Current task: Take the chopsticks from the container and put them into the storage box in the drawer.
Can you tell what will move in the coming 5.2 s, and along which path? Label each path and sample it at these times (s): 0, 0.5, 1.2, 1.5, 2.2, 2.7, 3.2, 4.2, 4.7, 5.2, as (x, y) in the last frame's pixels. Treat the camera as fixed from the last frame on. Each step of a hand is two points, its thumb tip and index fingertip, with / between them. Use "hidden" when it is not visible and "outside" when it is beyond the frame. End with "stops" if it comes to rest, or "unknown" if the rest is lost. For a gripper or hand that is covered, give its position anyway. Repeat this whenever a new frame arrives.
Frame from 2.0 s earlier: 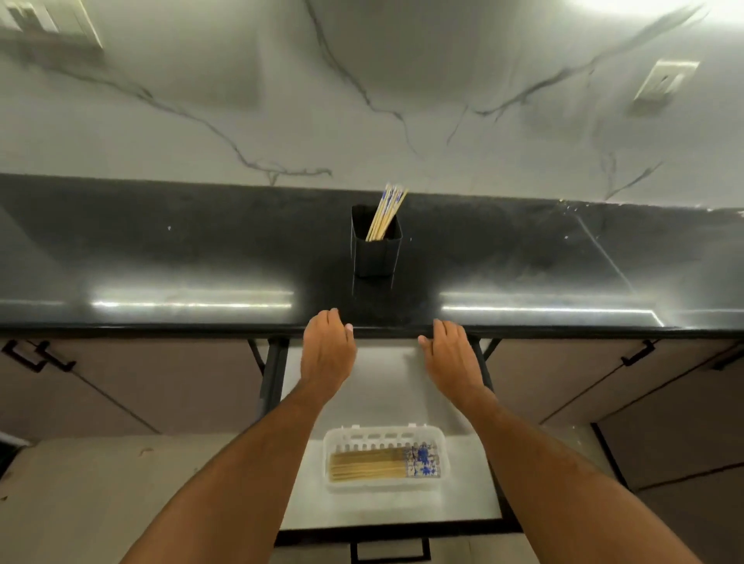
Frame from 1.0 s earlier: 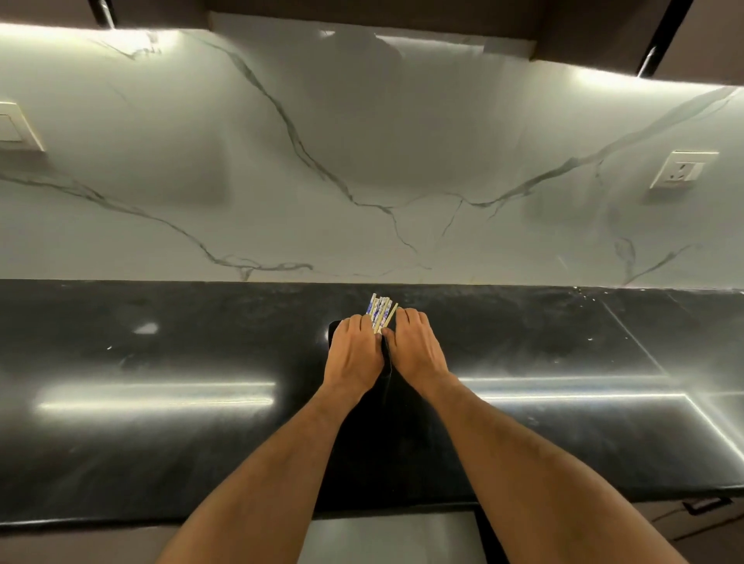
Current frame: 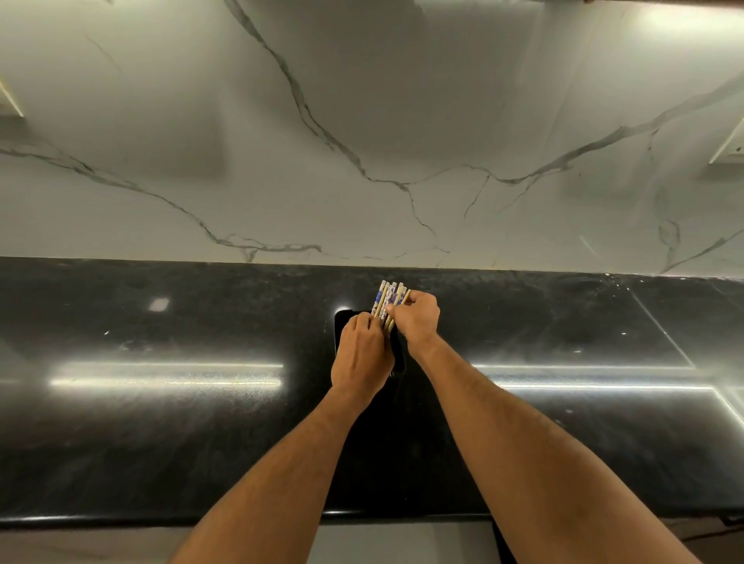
bunch of wooden chopsticks with blue-patterned tops: (393, 310) (390, 312) (396, 287) (391, 291) (381, 343) (381, 347) (384, 357) (359, 318) (352, 308) (374, 352)
left hand: (388, 333)/(386, 320) (382, 330)/(381, 323) (391, 278)/(403, 279) (386, 286)/(401, 286) (381, 329)/(400, 336) (387, 342)/(387, 333) (373, 345)/(393, 341) (350, 302)/(346, 308) (344, 286)/(359, 285) (378, 332)/(390, 326)
right hand: (390, 309)/(394, 300) (388, 304)/(391, 297) (406, 238)/(405, 226) (408, 238)/(411, 228) (413, 289)/(421, 285) (423, 293)/(423, 296) (425, 293)/(424, 295) (440, 302)/(450, 293) (404, 349)/(412, 345) (408, 331)/(437, 268)

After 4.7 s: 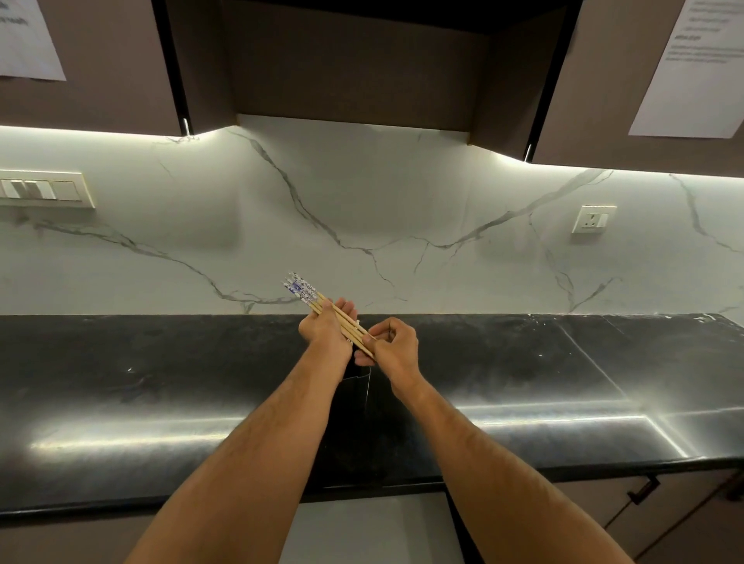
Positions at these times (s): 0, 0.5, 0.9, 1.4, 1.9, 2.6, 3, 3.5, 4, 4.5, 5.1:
bunch of wooden chopsticks with blue-patterned tops: (334, 316) (348, 344) (365, 366) (367, 373) (368, 379) (363, 386) (360, 391) (353, 399) (348, 423) (349, 443) (352, 487)
left hand: (328, 304)/(338, 304) (350, 331)/(358, 328) (371, 355)/(380, 355) (372, 360)/(383, 360) (374, 367)/(386, 368) (371, 375)/(380, 377) (370, 381)/(378, 383) (360, 395)/(368, 397) (357, 415)/(367, 417) (355, 446)/(361, 445) (342, 493)/(347, 482)
right hand: (366, 339)/(371, 336) (367, 324)/(383, 291) (375, 328)/(381, 292) (373, 335)/(382, 299) (378, 338)/(382, 307) (375, 340)/(379, 313) (372, 342)/(376, 315) (372, 350)/(377, 323) (369, 371)/(377, 340) (382, 394)/(393, 362) (385, 488)/(368, 456)

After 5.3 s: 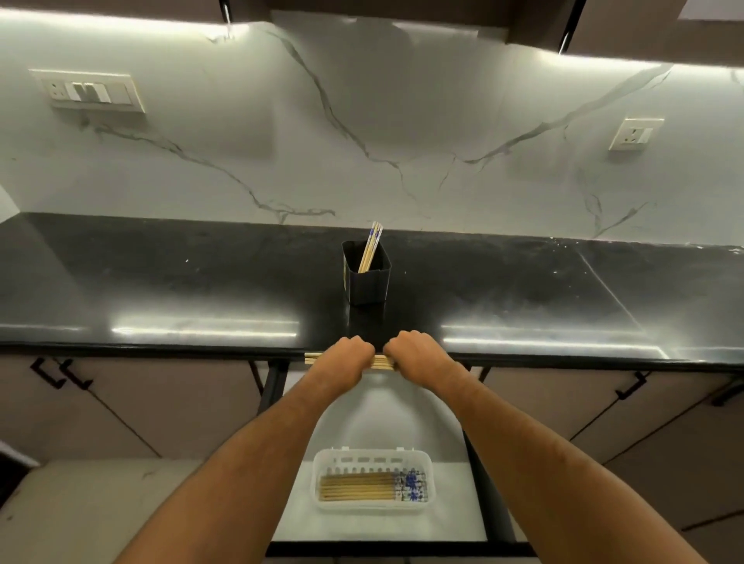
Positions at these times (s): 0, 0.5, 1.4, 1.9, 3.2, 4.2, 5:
bunch of wooden chopsticks with blue-patterned tops: (370, 362) (373, 444) (372, 474) (374, 470) (370, 470) hidden hidden
left hand: (357, 367)/(363, 364) (340, 443)/(349, 447) (346, 479)/(354, 468) (344, 479)/(350, 466) (308, 453)/(321, 461) (356, 265)/(346, 245) (377, 236)/(374, 230)
right hand: (398, 362)/(393, 358) (404, 438)/(400, 442) (398, 481)/(395, 472) (402, 474)/(397, 470) (426, 443)/(420, 459) (401, 277)/(419, 257) (382, 229)/(393, 215)

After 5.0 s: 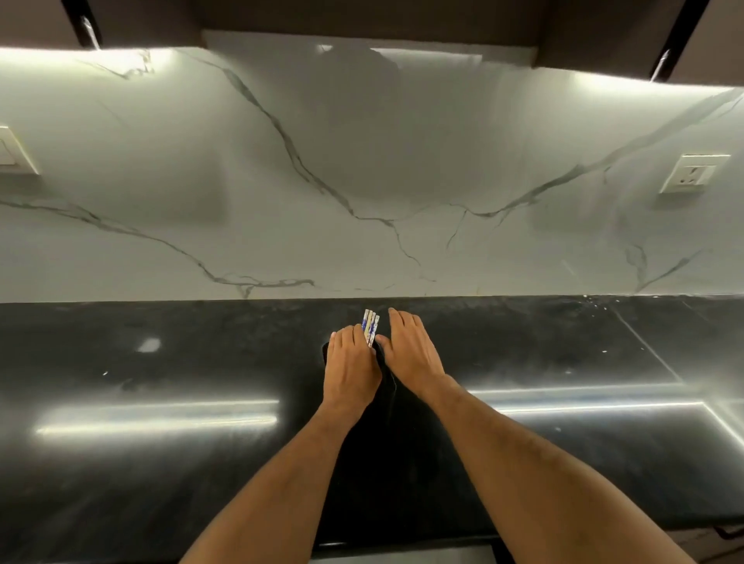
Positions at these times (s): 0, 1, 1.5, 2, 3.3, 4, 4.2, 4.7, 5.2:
bunch of wooden chopsticks with blue-patterned tops: (369, 331) (372, 330) (373, 326) (373, 312) (334, 309) (331, 305) (335, 307) (358, 294) (389, 334)
left hand: (372, 345)/(367, 333) (372, 348)/(368, 337) (373, 323)/(375, 327) (379, 319)/(391, 320) (323, 308)/(334, 304) (325, 304)/(332, 297) (332, 307)/(337, 299) (357, 303)/(365, 293) (398, 342)/(412, 339)
right hand: (379, 334)/(393, 308) (369, 319)/(374, 309) (376, 290)/(378, 277) (374, 258)/(375, 247) (396, 295)/(402, 292) (368, 383)/(365, 373) (362, 379)/(370, 358) (417, 340)/(359, 358) (381, 296)/(402, 264)

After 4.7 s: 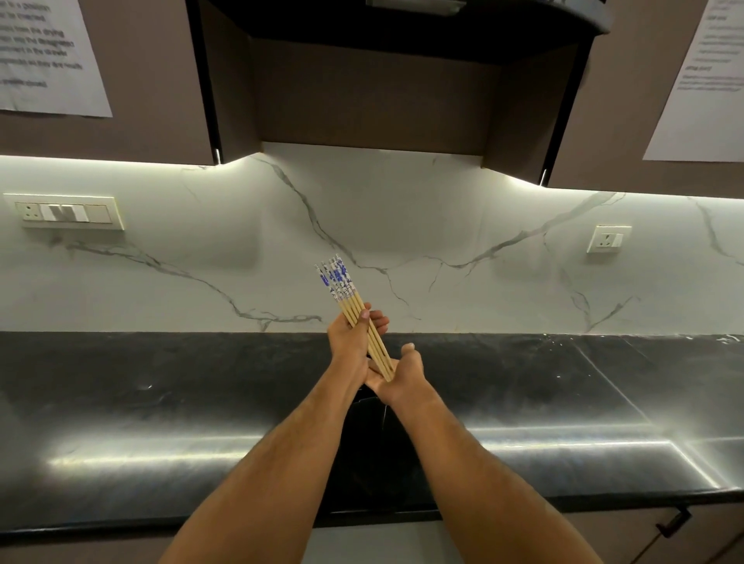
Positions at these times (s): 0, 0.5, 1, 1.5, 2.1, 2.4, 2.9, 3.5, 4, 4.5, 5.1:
bunch of wooden chopsticks with blue-patterned tops: (360, 319) (384, 346) (389, 365) (387, 370) (383, 373) (386, 393) (399, 443) outside outside outside outside
left hand: (364, 314)/(368, 309) (389, 339)/(399, 338) (395, 359)/(407, 362) (395, 364)/(407, 367) (385, 375)/(392, 373) (388, 407)/(395, 404) (397, 465)/(396, 451) outside outside outside outside
right hand: (402, 342)/(363, 356) (379, 308)/(392, 291) (382, 330)/(394, 278) (379, 334)/(387, 298) (386, 337)/(405, 299) (394, 356)/(417, 319) (417, 409)/(451, 363) outside outside outside outside

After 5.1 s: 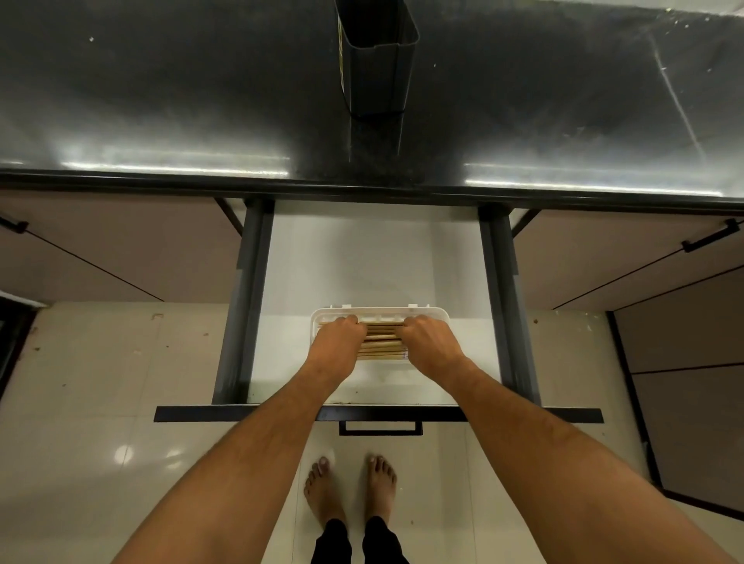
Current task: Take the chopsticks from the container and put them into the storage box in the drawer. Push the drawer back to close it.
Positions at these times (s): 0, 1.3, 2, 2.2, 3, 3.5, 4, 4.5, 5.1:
kitchen drawer with white interior and black handle: (375, 307) (375, 307) (375, 307) (375, 307) (377, 295) (376, 244) (377, 225) stops
left hand: (352, 341)/(361, 328) (316, 325)/(325, 333) (365, 366)/(352, 335) (363, 422)/(353, 387) (367, 458)/(375, 428) (369, 379)/(376, 356) (375, 285)/(374, 282) (373, 226)/(376, 227) (370, 251)/(367, 243)
right hand: (413, 338)/(402, 334) (441, 333)/(439, 333) (418, 361)/(438, 330) (413, 418)/(434, 382) (392, 453)/(385, 431) (393, 371)/(387, 360) (388, 284)/(387, 280) (388, 246)/(386, 235) (387, 254)/(385, 241)

